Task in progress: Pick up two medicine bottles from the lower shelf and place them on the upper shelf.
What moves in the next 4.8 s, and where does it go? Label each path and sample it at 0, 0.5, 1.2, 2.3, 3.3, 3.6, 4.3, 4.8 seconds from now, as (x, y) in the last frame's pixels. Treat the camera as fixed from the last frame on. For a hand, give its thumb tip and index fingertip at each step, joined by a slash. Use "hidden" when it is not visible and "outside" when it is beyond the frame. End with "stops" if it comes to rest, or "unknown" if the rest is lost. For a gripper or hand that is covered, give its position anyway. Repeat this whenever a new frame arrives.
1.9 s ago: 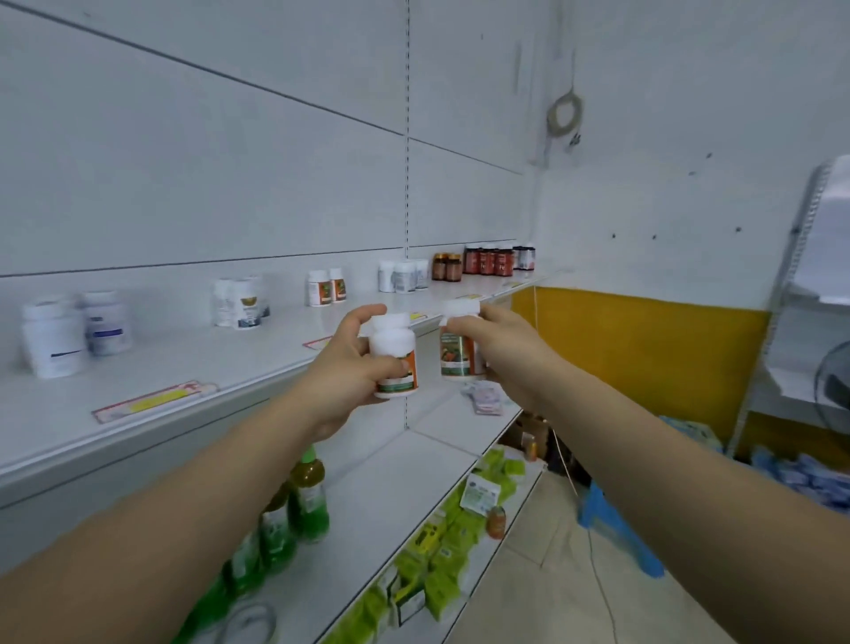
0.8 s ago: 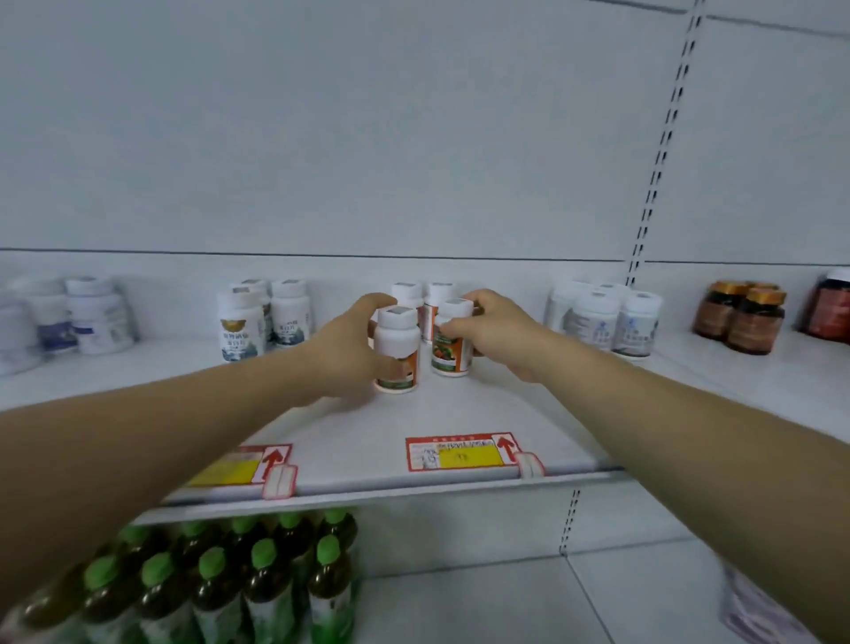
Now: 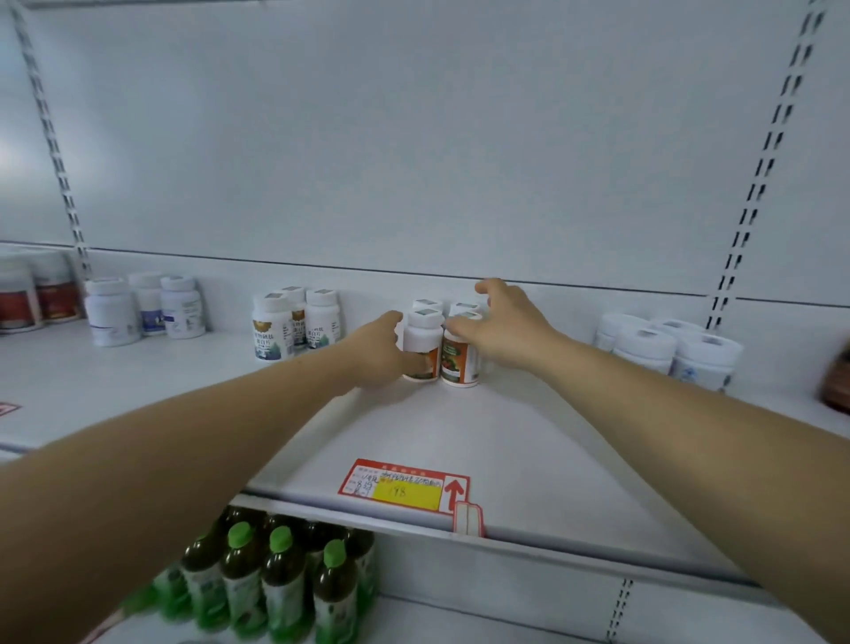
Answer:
left hand: (432, 361)/(409, 316) (29, 401)/(45, 338) outside outside outside outside outside outside
right hand: (445, 319)/(474, 285) (45, 287)/(104, 250) outside outside outside outside outside outside

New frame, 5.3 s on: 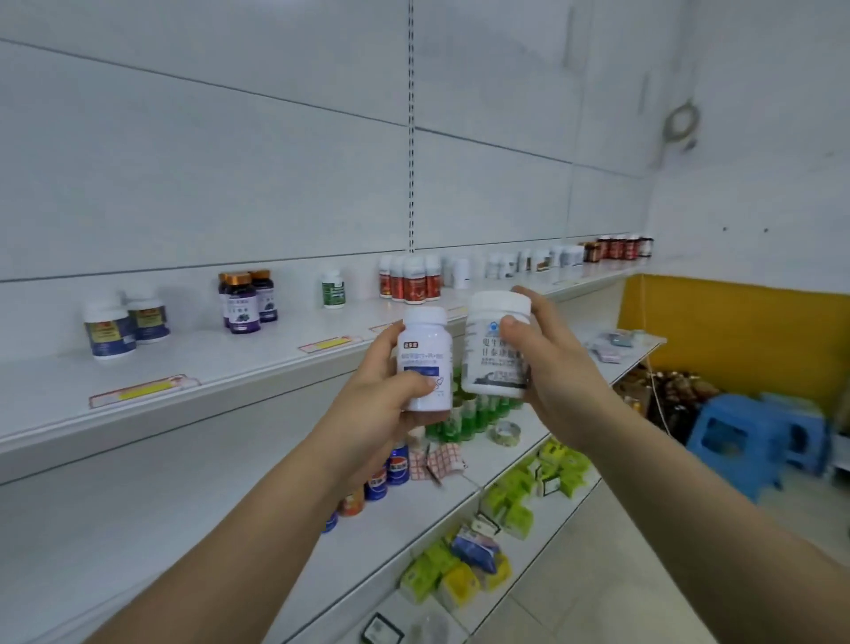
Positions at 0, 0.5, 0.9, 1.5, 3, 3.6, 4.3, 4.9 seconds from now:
white bottle with blue-purple label: (425, 357) (583, 308) (521, 273) (498, 277) (473, 272) stops
wide white bottle with grey label: (497, 344) (630, 298) (558, 274) (513, 266) (550, 258) (606, 253) stops
left hand: (429, 384)/(419, 320) (588, 327)/(567, 278) (527, 285)/(518, 261) (505, 285)/(496, 258) (549, 276)/(529, 272) (606, 264)/(590, 258) (598, 271)/(577, 268) (599, 264)/(580, 257)
right hand: (498, 318)/(501, 288) (626, 280)/(622, 258) (552, 264)/(549, 253) (504, 265)/(499, 251) (540, 255)/(533, 246) (599, 251)/(596, 243) (590, 257)/(582, 245) (592, 243)/(582, 233)

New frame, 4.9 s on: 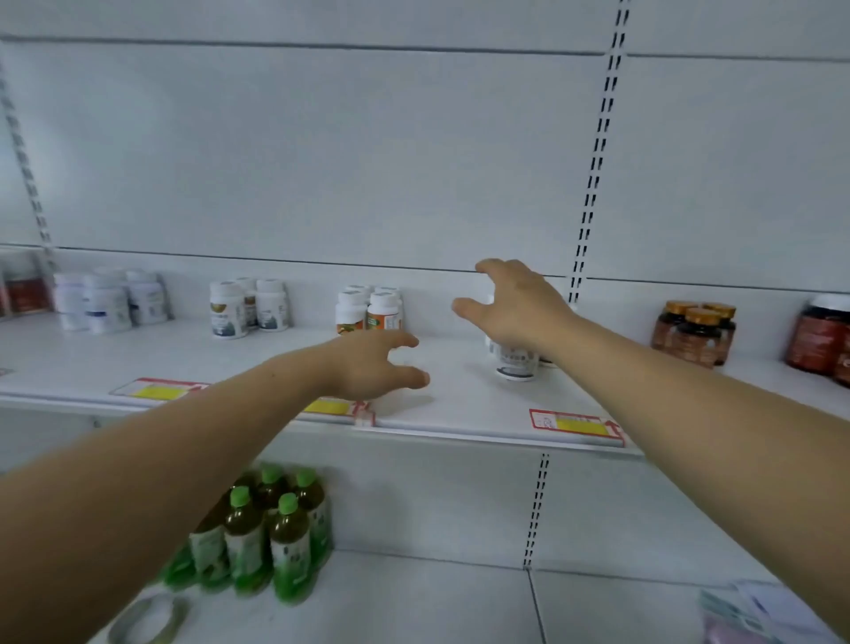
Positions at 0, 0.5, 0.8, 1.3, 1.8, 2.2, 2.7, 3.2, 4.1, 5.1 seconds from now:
left hand: (431, 374)/(419, 336) outside outside outside outside outside outside outside outside outside
right hand: (452, 300)/(476, 263) outside outside outside outside outside outside outside outside outside

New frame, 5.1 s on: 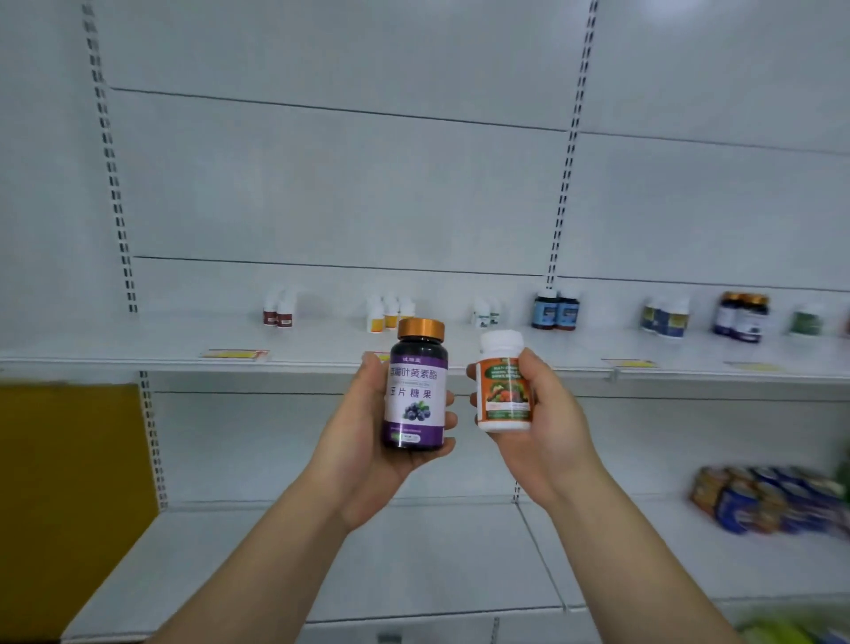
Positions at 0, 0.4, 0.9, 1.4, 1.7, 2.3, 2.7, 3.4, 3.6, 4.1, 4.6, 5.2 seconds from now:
dark purple bottle with orange cap: (417, 385) (697, 399) (776, 365) outside outside (792, 328) (771, 322) stops
white bottle with orange and green label: (502, 381) (791, 403) outside outside outside (844, 329) (842, 328) outside outside outside outside outside
left hand: (377, 354)/(439, 373) (714, 387)/(718, 387) (782, 352)/(787, 355) outside outside (805, 331)/(787, 291) (785, 325)/(765, 291) outside outside outside outside outside
right hand: (510, 353)/(482, 346) (799, 370)/(765, 368) outside outside outside (825, 325)/(814, 307) (824, 334)/(807, 307) outside outside outside outside outside

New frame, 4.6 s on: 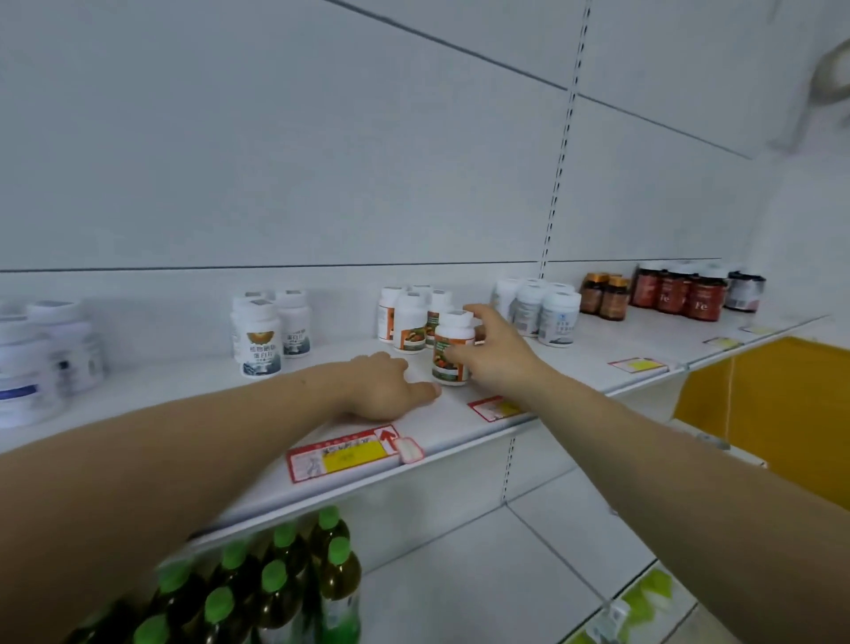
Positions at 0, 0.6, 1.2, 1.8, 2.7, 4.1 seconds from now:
white bottle with orange and green label: (453, 348) (454, 328) (451, 350) hidden hidden hidden
left hand: (442, 381)/(407, 361) (439, 382)/(396, 358) (283, 384)/(236, 339) unknown
right hand: (445, 347)/(454, 309) (427, 337)/(426, 307) (279, 288)/(280, 251) unknown

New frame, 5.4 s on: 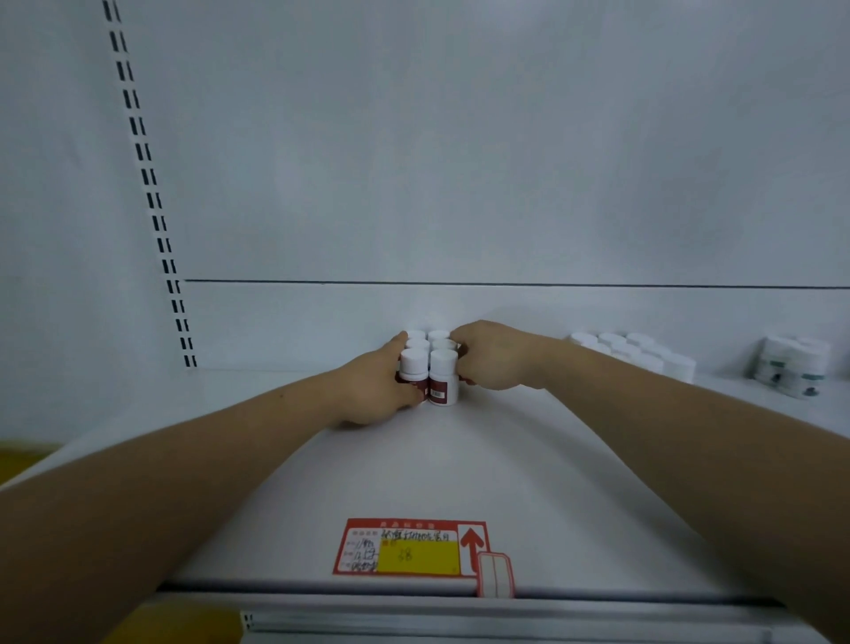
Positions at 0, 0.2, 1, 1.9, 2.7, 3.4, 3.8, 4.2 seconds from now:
left hand: (423, 391)/(418, 328) (425, 398)/(406, 325) (428, 394)/(408, 324) (418, 386)/(413, 330) (429, 386)/(409, 310) (620, 432)/(581, 356) (679, 410)/(626, 341) (635, 400)/(594, 344)
right hand: (462, 361)/(461, 366) (467, 365)/(464, 360) (446, 379)/(441, 360) (447, 345)/(444, 333) (471, 314)/(470, 296) (667, 332)/(656, 305) (671, 383)/(659, 345) (653, 391)/(636, 362)

